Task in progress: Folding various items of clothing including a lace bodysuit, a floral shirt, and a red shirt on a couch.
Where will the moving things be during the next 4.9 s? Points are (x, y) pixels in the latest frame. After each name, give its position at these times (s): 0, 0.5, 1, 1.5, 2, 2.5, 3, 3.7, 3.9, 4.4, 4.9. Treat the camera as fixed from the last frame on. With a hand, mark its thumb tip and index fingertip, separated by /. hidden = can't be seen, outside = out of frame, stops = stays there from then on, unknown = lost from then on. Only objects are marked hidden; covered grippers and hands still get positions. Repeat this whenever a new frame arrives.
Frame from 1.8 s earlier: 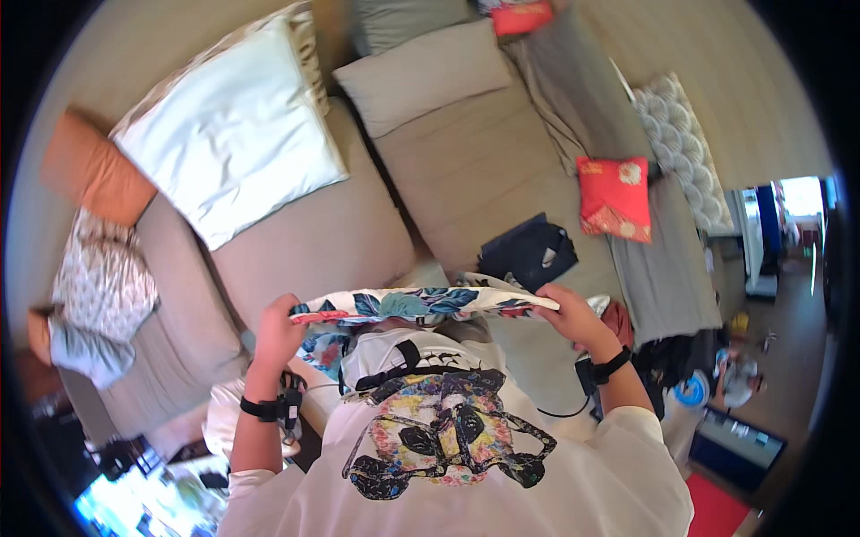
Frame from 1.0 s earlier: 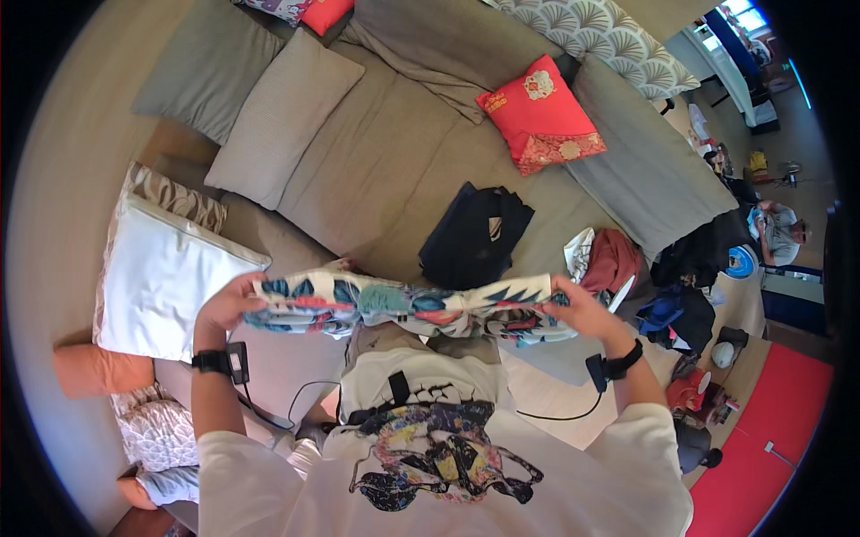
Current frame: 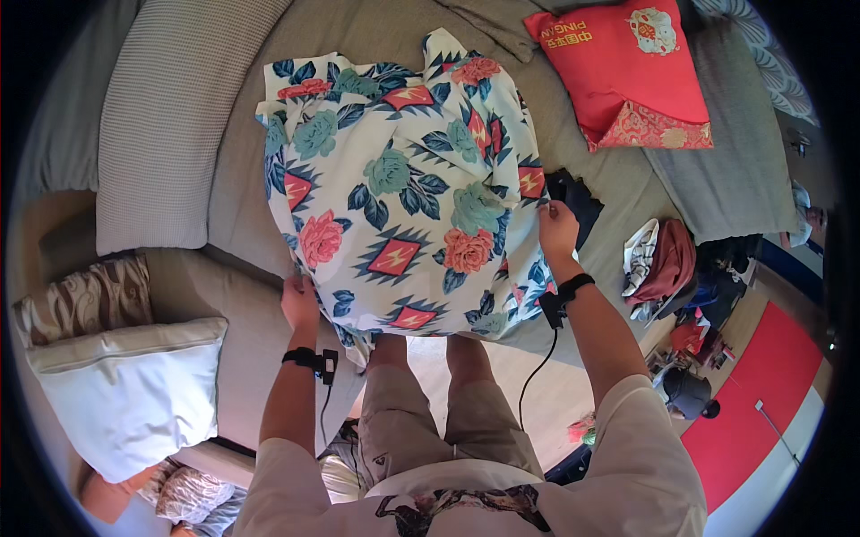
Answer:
floral shirt: (410, 195) (424, 203) (419, 205) (423, 214) (409, 191) (401, 185) (416, 189) (411, 186) (410, 186) (417, 190) (422, 202)
left hand: (306, 277)/(295, 276) (374, 295)/(367, 285) (413, 312)/(393, 302) (419, 316)/(414, 314) (407, 276)/(405, 272) (302, 137)/(293, 144) (391, 171)/(383, 157) (388, 186)/(388, 192) (388, 188)/(387, 195) (406, 213)/(401, 222) (386, 190)/(372, 184)
right hand: (545, 205)/(554, 199) (476, 296)/(465, 274) (497, 253)/(500, 242) (494, 375)/(494, 367) (491, 261)/(499, 261) (471, 163)/(472, 160) (434, 185)/(424, 159) (408, 184)/(414, 177) (412, 189)/(416, 183) (417, 207)/(417, 206) (438, 188)/(447, 191)

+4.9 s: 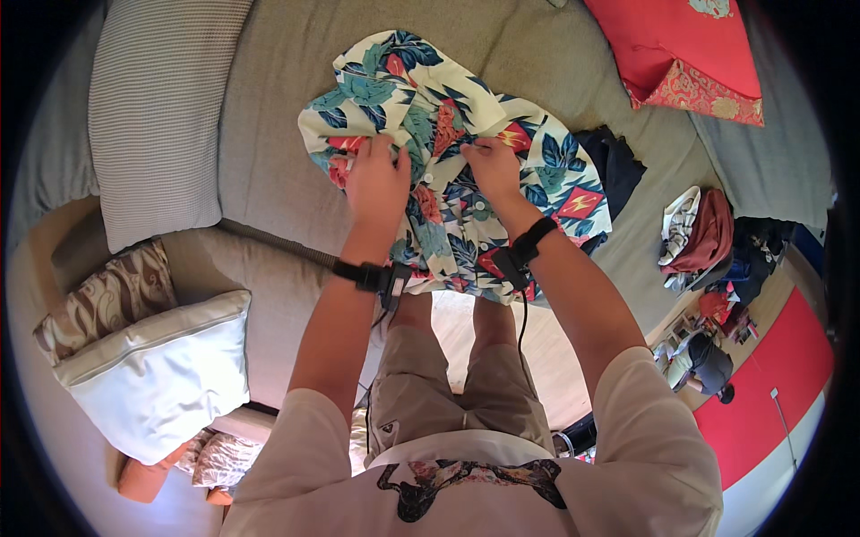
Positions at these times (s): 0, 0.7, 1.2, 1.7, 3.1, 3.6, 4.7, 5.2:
floral shirt: (446, 161) (441, 164) (445, 167) (466, 197) (468, 217) (487, 241) stops
left hand: (405, 151)/(389, 145) (408, 148)/(401, 150) (429, 172)/(421, 169) (425, 229)/(420, 214) (445, 219)/(442, 213) (468, 246)/(465, 237) (473, 248)/(468, 230) (472, 246)/(469, 238)
right hand: (464, 145)/(474, 147) (440, 154)/(451, 155) (447, 161)/(449, 156) (489, 197)/(495, 192) (476, 205)/(475, 196) (480, 245)/(485, 238) stops

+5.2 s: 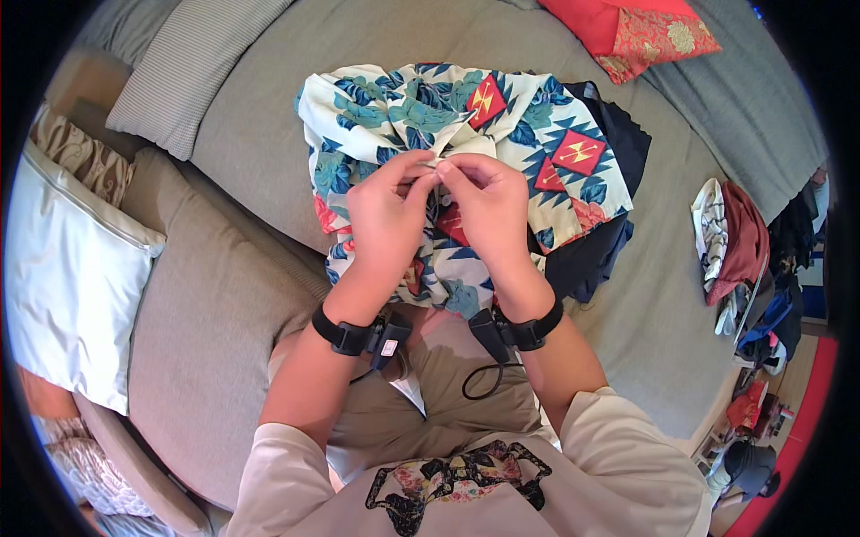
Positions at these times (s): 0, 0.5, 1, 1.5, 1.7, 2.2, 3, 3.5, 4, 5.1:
left hand: (431, 173)/(427, 158) (429, 164)/(425, 155) (407, 188)/(389, 166) (402, 177)/(396, 159) (423, 163)/(412, 152) (387, 146)/(387, 149) (402, 159)/(400, 150) (414, 165)/(412, 161) stops
right hand: (443, 166)/(442, 166) (443, 162)/(444, 161) (462, 147)/(463, 125) (452, 205)/(454, 197) (461, 200)/(459, 193) (456, 185)/(457, 185) (438, 165)/(447, 162) (446, 168)/(452, 162) (446, 170)/(452, 167) (444, 165)/(446, 160)

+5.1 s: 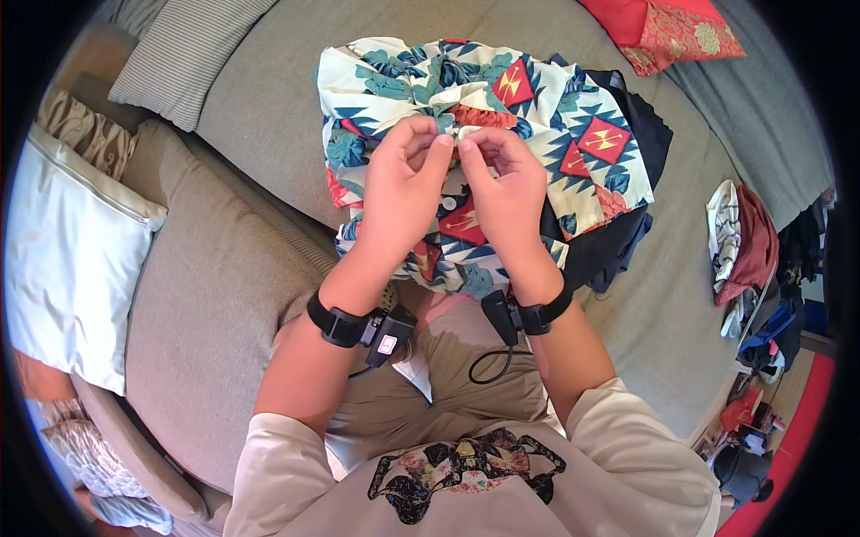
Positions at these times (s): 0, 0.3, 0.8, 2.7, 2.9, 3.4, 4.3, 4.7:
left hand: (445, 138)/(441, 129) (445, 140)/(440, 137) (453, 141)/(452, 139) (443, 137)/(445, 137) (437, 167)/(428, 149) (448, 137)/(425, 109) (460, 115)/(453, 112) (457, 124)/(454, 119)
right hand: (471, 140)/(472, 135) (469, 138)/(468, 131) (467, 137)/(465, 132) (466, 137)/(464, 135) (484, 123)/(475, 114) (479, 158)/(487, 133) (476, 131)/(482, 127) (473, 126)/(477, 126)

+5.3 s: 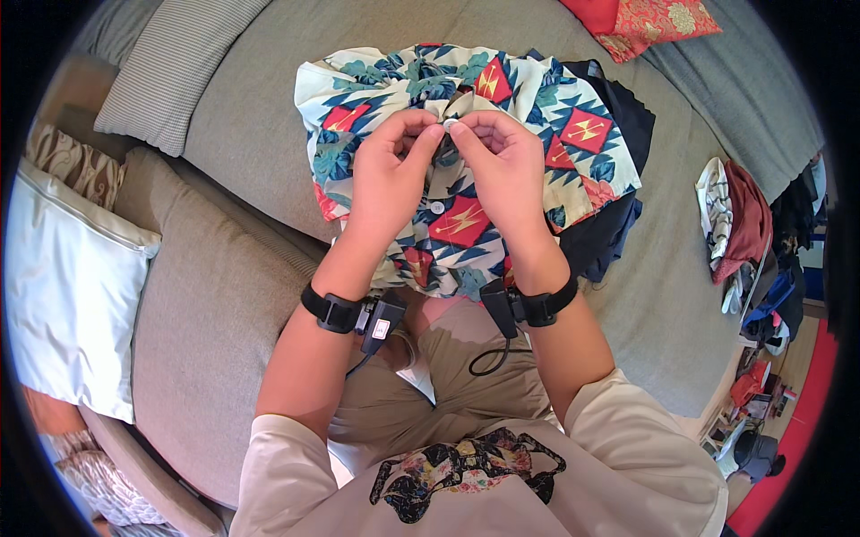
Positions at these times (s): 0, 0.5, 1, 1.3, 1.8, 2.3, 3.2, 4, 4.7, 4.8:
left hand: (438, 129)/(436, 123) (439, 136)/(440, 122) (442, 148)/(436, 125) (437, 140)/(429, 122) (411, 150)/(402, 133) (416, 138)/(401, 121) (412, 139)/(406, 122) (426, 148)/(426, 134) (442, 158)/(428, 141) (446, 163)/(432, 146)
right hand: (453, 127)/(453, 129) (455, 129)/(450, 130) (448, 137)/(448, 140) (450, 131)/(449, 137) (477, 105)/(475, 92) (454, 153)/(462, 142) (466, 155)/(469, 144) (448, 142)/(451, 137) (447, 151)/(455, 143) (447, 154)/(455, 145)

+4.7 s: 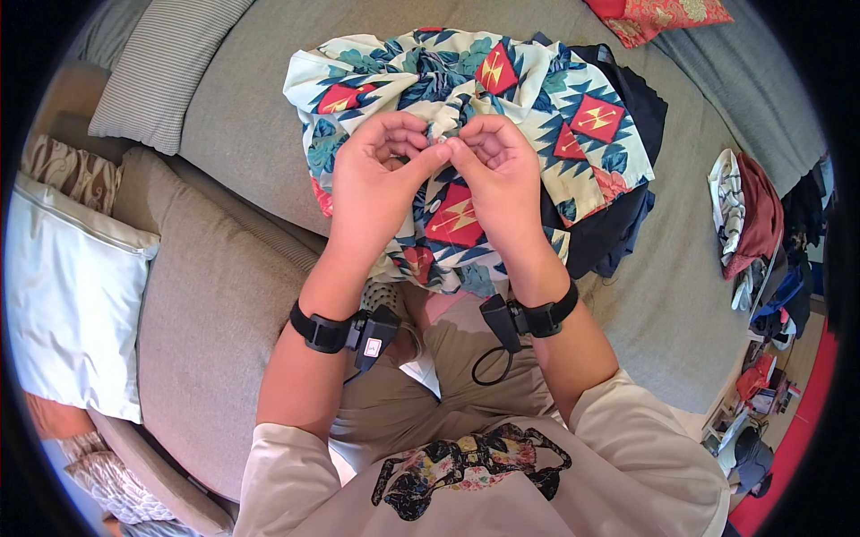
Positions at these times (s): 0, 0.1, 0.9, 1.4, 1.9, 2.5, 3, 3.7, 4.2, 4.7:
left hand: (444, 150)/(429, 131) (449, 154)/(434, 136) (438, 144)/(433, 132) (426, 138)/(432, 133) (409, 129)/(419, 126) (429, 146)/(426, 135) (435, 145)/(433, 129) (440, 150)/(431, 140) (426, 151)/(417, 141) (422, 155)/(412, 147)
right hand: (450, 141)/(458, 133) (450, 144)/(458, 134) (456, 140)/(470, 134) (448, 135)/(461, 133) (445, 143)/(445, 130) (458, 158)/(462, 147) (451, 154)/(450, 145) (472, 151)/(473, 139) (452, 175)/(459, 170) (452, 159)/(451, 160)

